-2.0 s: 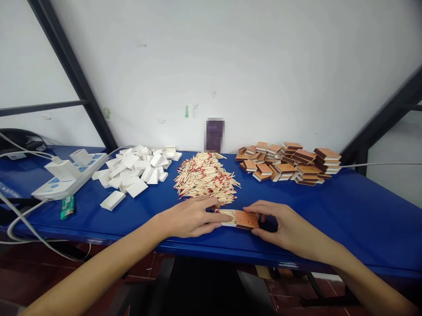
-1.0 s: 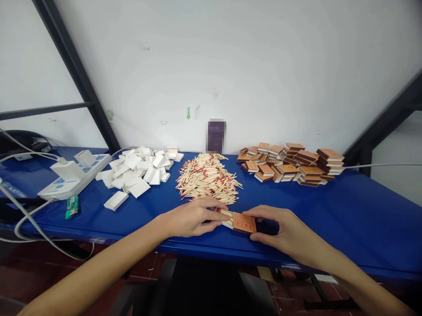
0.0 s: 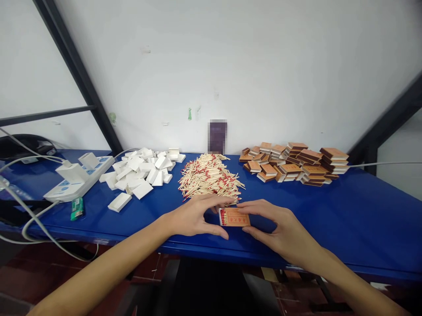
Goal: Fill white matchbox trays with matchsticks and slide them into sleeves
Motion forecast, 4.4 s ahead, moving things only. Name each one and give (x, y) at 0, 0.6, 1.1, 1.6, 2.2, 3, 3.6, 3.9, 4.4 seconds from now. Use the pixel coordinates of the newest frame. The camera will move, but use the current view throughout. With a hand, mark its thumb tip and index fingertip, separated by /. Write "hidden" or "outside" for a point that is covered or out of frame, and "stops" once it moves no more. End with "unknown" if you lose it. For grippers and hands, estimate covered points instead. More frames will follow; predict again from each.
white tray filled with matches: (224, 217) (221, 212) (224, 219) (253, 204) (327, 198) stops
orange-brown matchbox sleeve: (237, 217) (234, 214) (237, 220) (265, 206) (337, 198) stops
empty white matchbox tray: (142, 190) (142, 190) (142, 190) (142, 190) (142, 190) (141, 191) (196, 205) (225, 216) (224, 215)
orange-brown matchbox sleeve: (279, 174) (279, 174) (279, 174) (279, 174) (279, 174) (282, 176) (276, 184) (273, 189) (273, 189)
left hand: (229, 234)/(236, 201) (225, 210)/(231, 202) (230, 214)/(232, 210) (224, 216)/(217, 223) (215, 210)/(206, 217) (148, 197)/(149, 186) (193, 209)/(196, 188) (220, 225)/(226, 207) (220, 180)/(223, 181)
right hand: (247, 224)/(237, 212) (243, 222)/(235, 211) (245, 229)/(237, 216) (273, 212)/(263, 199) (340, 204)/(335, 198) (280, 177)/(284, 176) (252, 200)/(245, 196) (236, 202)/(233, 202) (238, 194)/(238, 197)

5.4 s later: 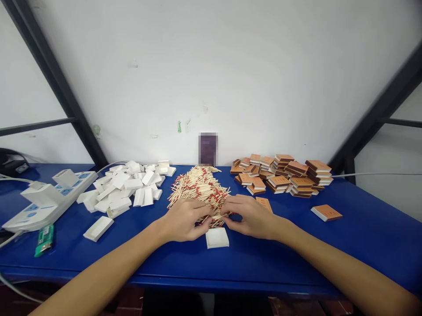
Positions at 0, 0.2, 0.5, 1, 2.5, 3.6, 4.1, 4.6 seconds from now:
left hand: (209, 218)/(211, 220) (207, 214)/(209, 217) (207, 208)/(209, 210) (203, 204)/(204, 205) (205, 212)/(208, 213) (214, 244)/(212, 237) (206, 227)/(215, 233) (205, 225)/(211, 229)
right hand: (223, 217)/(222, 220) (222, 214)/(220, 217) (218, 204)/(217, 204) (222, 210)/(222, 213) (223, 224)/(223, 228) (232, 230)/(232, 235) (222, 242)/(223, 246) (226, 236)/(226, 238)

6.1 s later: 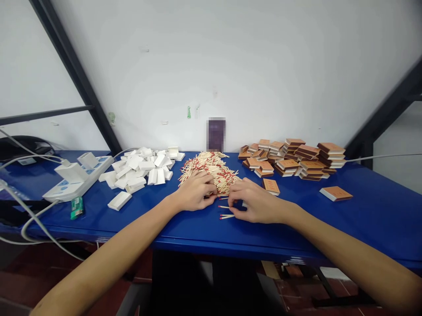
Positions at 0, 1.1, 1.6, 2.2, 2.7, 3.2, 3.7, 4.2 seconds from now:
left hand: (216, 196)/(213, 197) (213, 194)/(213, 197) (217, 201)/(217, 201) (218, 200)/(217, 201) (221, 188)/(220, 191) (221, 199)/(220, 201) (197, 200)/(197, 200) (196, 199)/(197, 200)
right hand: (233, 208)/(234, 211) (229, 206)/(232, 211) (229, 204)/(231, 208) (229, 198)/(228, 201) (226, 191)/(225, 192) (226, 197)/(223, 199) (228, 202)/(229, 207) (227, 215)/(232, 211)

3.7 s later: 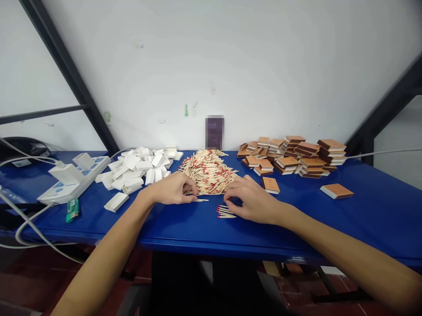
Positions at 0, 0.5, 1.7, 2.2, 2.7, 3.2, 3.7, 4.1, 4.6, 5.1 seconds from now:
left hand: (196, 200)/(195, 200) (195, 199)/(196, 201) (217, 207)/(218, 209) (220, 198)/(215, 197) (217, 190)/(213, 192) (216, 204)/(215, 206) (209, 196)/(211, 199) (210, 197)/(212, 201) (217, 216)/(222, 212) (211, 197)/(210, 199)
right hand: (227, 202)/(228, 207) (226, 215)/(231, 211) (230, 195)/(227, 196) (226, 192)/(225, 192) (226, 186)/(225, 188) (232, 185)/(231, 186) (223, 202)/(223, 205) (223, 203)/(222, 206) (232, 193)/(234, 198) (225, 199)/(225, 204)

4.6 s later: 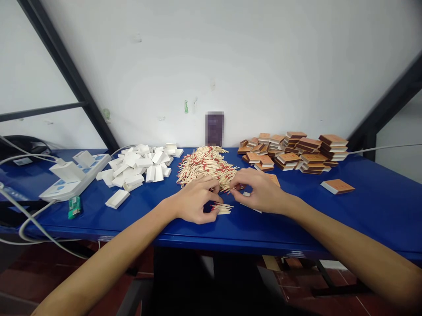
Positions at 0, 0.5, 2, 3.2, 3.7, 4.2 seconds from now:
left hand: (218, 212)/(222, 208) (212, 193)/(210, 195) (220, 197)/(214, 195) (216, 193)/(220, 193) (216, 196)/(215, 196) (216, 198)/(214, 198)
right hand: (232, 189)/(234, 194) (225, 195)/(225, 199) (232, 176)/(222, 171) (229, 190)/(226, 191) (229, 188)/(225, 192) (225, 194)/(227, 198)

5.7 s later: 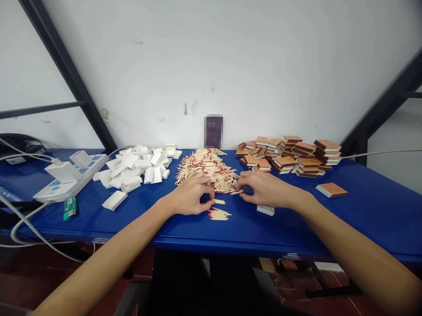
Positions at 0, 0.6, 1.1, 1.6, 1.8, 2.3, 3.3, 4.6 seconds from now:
left hand: (213, 202)/(212, 203) (215, 203)/(214, 203) (216, 196)/(219, 195) (215, 201)/(219, 201) (211, 200)/(213, 203) (208, 201)/(214, 204) (208, 200)/(215, 205) (208, 194)/(217, 195)
right hand: (243, 194)/(242, 195) (241, 200)/(242, 202) (244, 200)/(246, 200) (248, 199)/(250, 201) (243, 197)/(239, 200) (232, 198)/(229, 205) (237, 186)/(236, 187) (242, 197)/(243, 198)

